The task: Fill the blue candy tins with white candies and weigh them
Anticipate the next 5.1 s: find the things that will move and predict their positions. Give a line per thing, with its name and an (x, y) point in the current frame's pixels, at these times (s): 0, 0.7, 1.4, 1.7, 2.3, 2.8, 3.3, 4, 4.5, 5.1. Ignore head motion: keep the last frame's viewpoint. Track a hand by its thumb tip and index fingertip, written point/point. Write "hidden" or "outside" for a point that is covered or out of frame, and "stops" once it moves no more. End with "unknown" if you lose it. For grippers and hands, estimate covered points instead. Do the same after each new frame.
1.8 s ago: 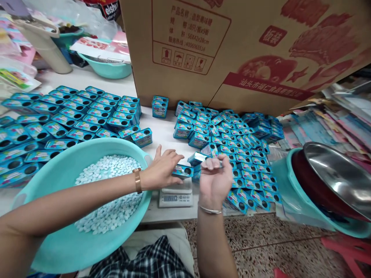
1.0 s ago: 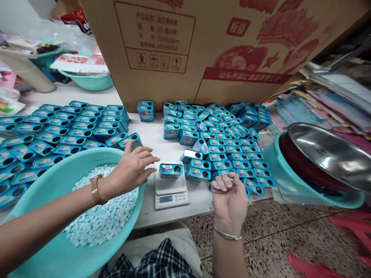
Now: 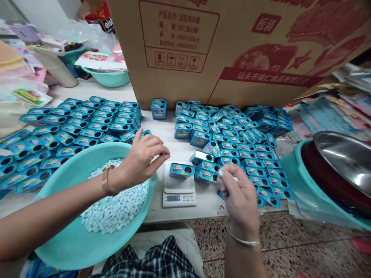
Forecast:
blue candy tin: (181, 170) (181, 170) (181, 170) (184, 171) (178, 153) (153, 114) (156, 117) stops
blue candy tin: (129, 136) (129, 136) (129, 136) (129, 136) (129, 136) (129, 136) (129, 136) (129, 136) (129, 136) (183, 171)
handful of white candies: (221, 174) (223, 187) (220, 182) (217, 182) (231, 189) (233, 188) (222, 207) (230, 204) (220, 179) (206, 168)
left hand: (168, 156)/(169, 158) (186, 173)/(188, 173) (184, 167)/(183, 168) (196, 174)/(196, 174) (174, 157)/(177, 151) (156, 110)/(154, 102) (153, 141)/(150, 135) (170, 163)/(158, 122) (160, 170)/(158, 141) (180, 179)/(182, 165)
right hand: (224, 172)/(219, 174) (224, 188)/(224, 187) (224, 181)/(220, 180) (219, 178)/(216, 178) (233, 186)/(232, 186) (234, 185)/(231, 186) (225, 201)/(223, 201) (237, 198)/(236, 194) (230, 171)/(227, 172) (219, 159)/(215, 163)

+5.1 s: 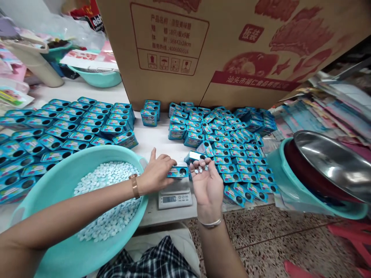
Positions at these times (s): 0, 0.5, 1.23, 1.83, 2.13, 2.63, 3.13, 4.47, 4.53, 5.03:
handful of white candies: (201, 168) (195, 165) (215, 179) (187, 176) (174, 175) (196, 175) (220, 183) (216, 177) (212, 171) (197, 166)
left hand: (176, 180)/(177, 167) (178, 186)/(178, 167) (174, 180)/(176, 170) (167, 177)/(170, 178) (169, 174)/(176, 172) (171, 169)/(177, 163) (181, 158)/(180, 144) (182, 185)/(183, 156) (182, 184)/(183, 158) (183, 179)/(186, 166)
right hand: (212, 159)/(208, 163) (201, 159)/(194, 163) (223, 173)/(220, 174) (173, 157)/(171, 161) (174, 159)/(173, 160) (198, 164)/(200, 163) (223, 170)/(224, 172) (222, 162)/(220, 167) (220, 156)/(216, 162) (205, 150)/(202, 155)

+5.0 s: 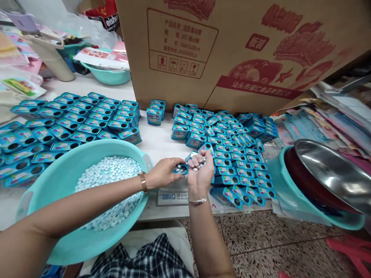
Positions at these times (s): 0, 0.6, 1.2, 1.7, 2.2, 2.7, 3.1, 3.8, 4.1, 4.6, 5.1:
handful of white candies: (199, 164) (239, 187) (217, 167) (213, 165) (205, 163) (209, 162) (241, 182) (234, 186) (236, 190) (240, 197) (234, 192)
left hand: (184, 177)/(187, 164) (162, 164)/(164, 147) (179, 170)/(182, 166) (185, 170)/(187, 171) (174, 158)/(176, 156) (172, 165)/(175, 158) (174, 167)/(177, 161) (175, 166)/(181, 160) (217, 182)/(225, 173) (172, 173)/(175, 160) (182, 179)/(187, 176)
right hand: (207, 150)/(204, 154) (244, 173)/(249, 183) (219, 154)/(218, 159) (214, 153)/(214, 158) (212, 149)/(206, 155) (213, 150)/(213, 157) (242, 169)/(246, 176) (234, 174)/(238, 181) (206, 164)/(207, 167) (241, 187)/(246, 192) (234, 183)/(238, 187)

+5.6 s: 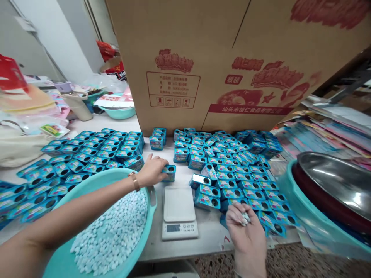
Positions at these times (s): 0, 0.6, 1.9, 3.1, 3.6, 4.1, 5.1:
blue candy tin: (168, 172) (156, 144) stops
blue candy tin: (134, 162) (133, 163) (182, 193) (182, 195) (182, 195) (182, 195) (184, 187)
handful of white candies: (245, 219) (237, 218) (223, 200) (206, 191) (211, 194) (211, 197) (198, 203)
left hand: (168, 175)/(168, 168) (143, 158)/(135, 154) (164, 196)/(162, 165) (184, 204)/(184, 191) (182, 209)/(182, 189) (180, 206)/(180, 189) (190, 205)/(203, 207)
right hand: (241, 207)/(248, 211) (234, 207)/(241, 209) (224, 189)/(225, 188) (209, 176)/(208, 177) (217, 182)/(216, 183) (218, 184)/(217, 186) (201, 187)/(201, 191)

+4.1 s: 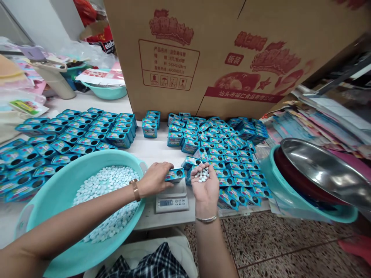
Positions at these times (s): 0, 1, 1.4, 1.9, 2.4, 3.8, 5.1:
blue candy tin: (175, 175) (178, 165) (187, 174) (176, 175) (172, 175) (176, 174) (173, 175)
handful of white candies: (202, 175) (190, 181) (192, 182) (207, 182) (211, 182) (188, 168) hidden
left hand: (173, 184)/(173, 170) (183, 181)/(194, 183) (175, 175)/(186, 168) (172, 181)/(173, 171) (154, 170)/(153, 149) (178, 182)/(180, 171) (172, 182)/(173, 164)
right hand: (210, 164)/(208, 166) (194, 167)/(193, 170) (198, 171)/(198, 172) (212, 170)/(211, 173) (216, 169)/(215, 172) (198, 153)/(193, 157) (185, 167)/(182, 171)

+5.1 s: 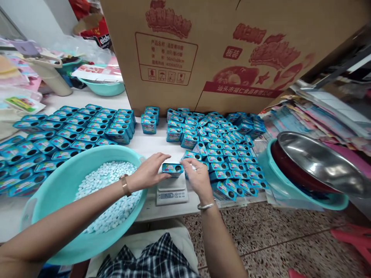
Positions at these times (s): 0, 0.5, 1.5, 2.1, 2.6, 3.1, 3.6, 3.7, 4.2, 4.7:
blue candy tin: (172, 168) (170, 169) (171, 170) (171, 170) (172, 169) (172, 169) (170, 161) (162, 149) (155, 139) (150, 131)
handful of white candies: hidden hidden hidden hidden hidden (226, 182) (212, 176) (216, 178) (219, 180) (226, 189)
left hand: (171, 175)/(173, 158) (172, 176)/(172, 158) (170, 176)/(171, 158) (172, 178)/(174, 160) (168, 175)/(170, 157) (171, 176)/(173, 158) (167, 164)/(170, 157) (161, 153)/(162, 147) (166, 134)/(168, 118) (174, 140)/(174, 128)
right hand: (184, 160)/(181, 164) (177, 165)/(175, 166) (185, 161)/(185, 166) (177, 162)/(180, 168) (205, 160)/(206, 165) (227, 170)/(227, 170) (211, 162)/(210, 161) (214, 165)/(213, 164) (217, 167)/(218, 166) (226, 176)/(225, 175)

